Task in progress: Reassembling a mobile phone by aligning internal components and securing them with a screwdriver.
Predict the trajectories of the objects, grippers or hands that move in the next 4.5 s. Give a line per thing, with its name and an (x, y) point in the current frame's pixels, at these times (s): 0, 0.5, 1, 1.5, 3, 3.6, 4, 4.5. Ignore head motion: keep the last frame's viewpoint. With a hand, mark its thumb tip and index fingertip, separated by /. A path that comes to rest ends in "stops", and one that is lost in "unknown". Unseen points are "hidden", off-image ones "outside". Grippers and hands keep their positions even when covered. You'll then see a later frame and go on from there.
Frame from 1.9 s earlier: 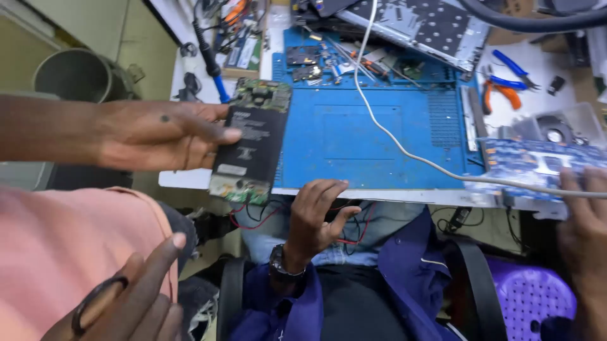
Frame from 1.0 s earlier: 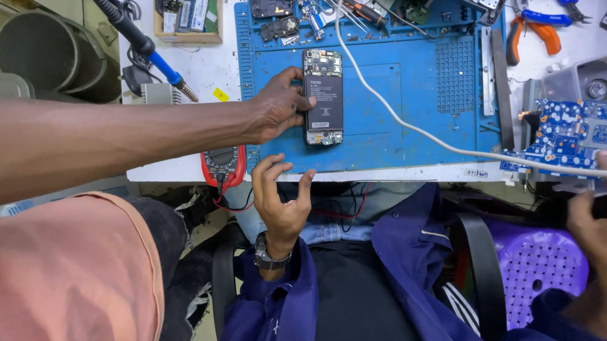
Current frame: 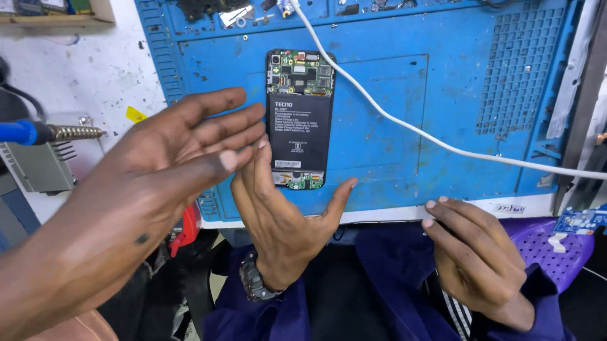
opened Tecno smartphone: (300, 119) (299, 122) (269, 175) (216, 221) (233, 252) (225, 272) (243, 260) (327, 180)
left hand: (355, 180)/(267, 150) (327, 146)/(253, 118) (294, 202)/(206, 178) (236, 242)/(128, 248) (250, 298)/(147, 277) (238, 314)/(134, 301) (255, 306)/(160, 281) (340, 224)/(273, 188)
right hand: (434, 227)/(424, 221) (436, 218)/(428, 210) (417, 208)/(419, 199) (426, 188)/(425, 182) (314, 210)/(289, 172) (304, 158)/(269, 148) (351, 173)/(315, 143) (434, 185)/(422, 192)

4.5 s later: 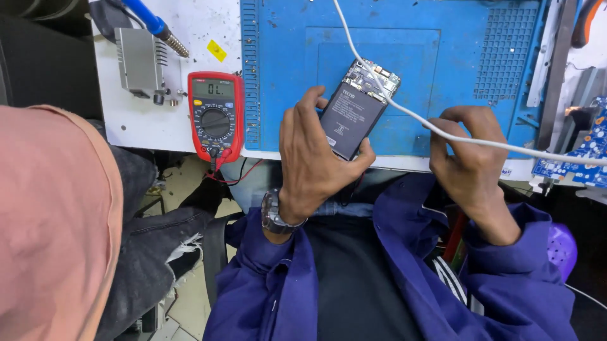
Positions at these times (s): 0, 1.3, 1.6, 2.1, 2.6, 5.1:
opened Tecno smartphone: (357, 110) (386, 92) (383, 100) (377, 101) (377, 99) (375, 93)
left hand: (365, 141)/(323, 90) (396, 122)/(364, 79) (371, 127)/(355, 83) (359, 144)/(353, 109) (368, 149)/(368, 136) outside
right hand: (440, 119)/(431, 123) (411, 130)/(397, 112) (414, 126)/(397, 107) (422, 126)/(403, 111) (410, 140)/(391, 133) (410, 141)/(442, 75)

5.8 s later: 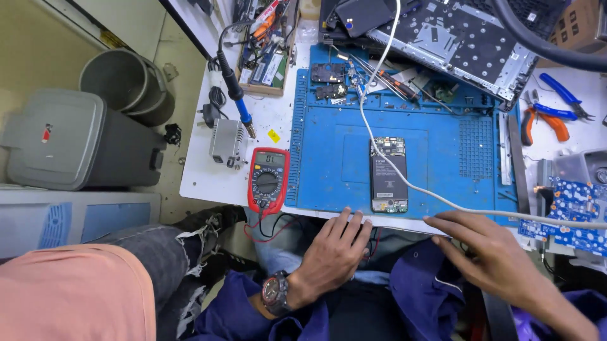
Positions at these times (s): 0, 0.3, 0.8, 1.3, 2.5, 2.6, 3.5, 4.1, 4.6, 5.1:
orange and black screwdriver: (387, 80) (387, 80) (382, 72) (420, 104) (474, 223) (457, 212) (442, 215) (443, 216) (440, 203) (438, 198)
left hand: (368, 247)/(369, 222) (367, 248)/(364, 224) (368, 250)/(365, 226) (369, 252)/(366, 227) (369, 221)/(372, 206) (369, 218)/(372, 202) (376, 215)/(374, 195) (377, 212)/(374, 192) (379, 188)/(377, 185) (373, 182)/(375, 188)
right hand: (437, 241)/(424, 215) (423, 170)/(417, 146) (418, 101)/(388, 74) (450, 133)/(438, 113) (444, 202)/(439, 195) (437, 193)/(431, 187) (417, 194)/(413, 195) (411, 194)/(415, 194) (404, 193)/(417, 192) (400, 189)/(412, 188)

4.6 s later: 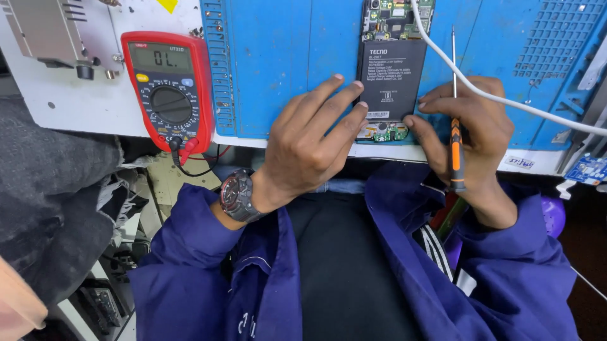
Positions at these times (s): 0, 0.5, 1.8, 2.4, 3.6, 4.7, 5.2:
opened Tecno smartphone: (392, 66) (392, 67) (384, 71) (384, 71) (383, 88) (392, 95) (396, 97)
orange and black screwdriver: (455, 121) (453, 112) (436, 156) (443, 153) (447, 183) (456, 154) (462, 154)
left hand: (363, 113)/(361, 107) (354, 100)/(357, 110) (359, 153)/(358, 132) (365, 139)/(357, 138) (353, 162)/(350, 157) (364, 163)/(369, 163) (387, 155)/(391, 153)
right hand: (404, 116)/(425, 114) (399, 110)/(418, 109) (396, 144)/(412, 142) (407, 139)/(416, 140) (418, 170)/(425, 175) (448, 150)/(424, 146) (439, 161)/(425, 143)

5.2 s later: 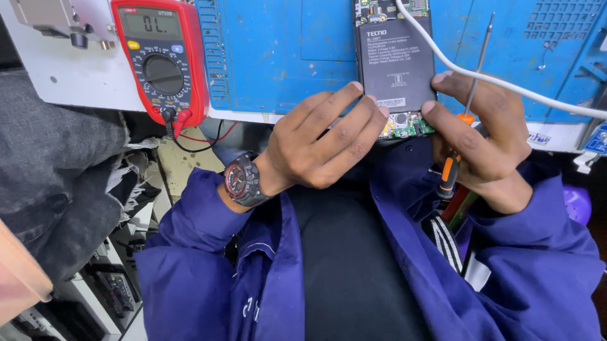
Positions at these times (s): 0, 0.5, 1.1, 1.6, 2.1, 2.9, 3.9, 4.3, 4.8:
opened Tecno smartphone: (396, 59) (395, 64) (392, 64) (385, 63) (387, 61) (389, 56) stops
orange and black screwdriver: (467, 116) (459, 122) (458, 123) (439, 122) (437, 121) (425, 133) (427, 130) (435, 130) (427, 129)
left hand: (382, 115)/(387, 112) (383, 116)/(391, 110) (382, 116)/(385, 111) (366, 121)/(369, 116) (365, 118)/(363, 113) (363, 133)/(367, 121) (366, 125)/(368, 120) (363, 135)/(365, 126) (363, 130)/(365, 124)
right hand: (442, 124)/(426, 106) (427, 137)/(422, 110) (428, 137)/(420, 112) (418, 114)/(408, 111) (408, 115)/(404, 114) (400, 118)/(394, 121) (402, 122)/(395, 119) (402, 122)/(402, 122) (400, 118)/(395, 118)

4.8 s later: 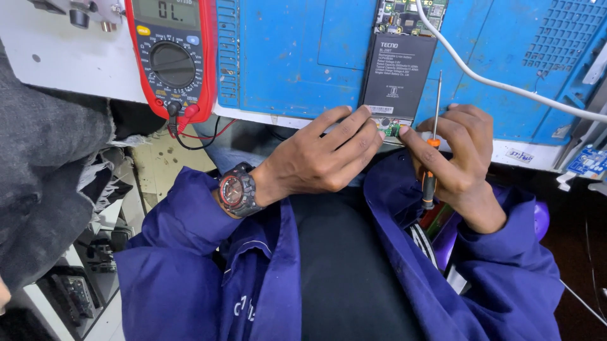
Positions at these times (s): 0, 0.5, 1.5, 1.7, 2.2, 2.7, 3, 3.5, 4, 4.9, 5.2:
orange and black screwdriver: (433, 143) (432, 143) (434, 148) (433, 146) (442, 149) (467, 146) (474, 150) (475, 152) (474, 146) (473, 156) (477, 156)
red digital multimeter: (173, 55) (173, 55) (173, 55) (173, 55) (173, 55) (173, 55) (179, 60) (169, 59) (166, 76) (155, 84) (155, 84)
left hand: (377, 140)/(378, 134) (378, 146)/(380, 132) (364, 153)/(375, 139) (359, 156)/(370, 141) (359, 155)/(370, 142) (344, 160)/(353, 142) (235, 83)/(149, 21) (202, 83)/(116, 40) (203, 104)/(142, 85) (366, 98)/(360, 89) (382, 48)/(378, 31)
right hand: (408, 131)/(403, 130) (410, 141)/(403, 128) (416, 145)/(403, 131) (408, 140)/(403, 133) (407, 139)/(412, 141) (425, 137)/(436, 135) (436, 131)/(443, 136) (438, 134)/(447, 136) (436, 131)/(445, 134) (438, 132)/(442, 138) (443, 135)/(447, 140)

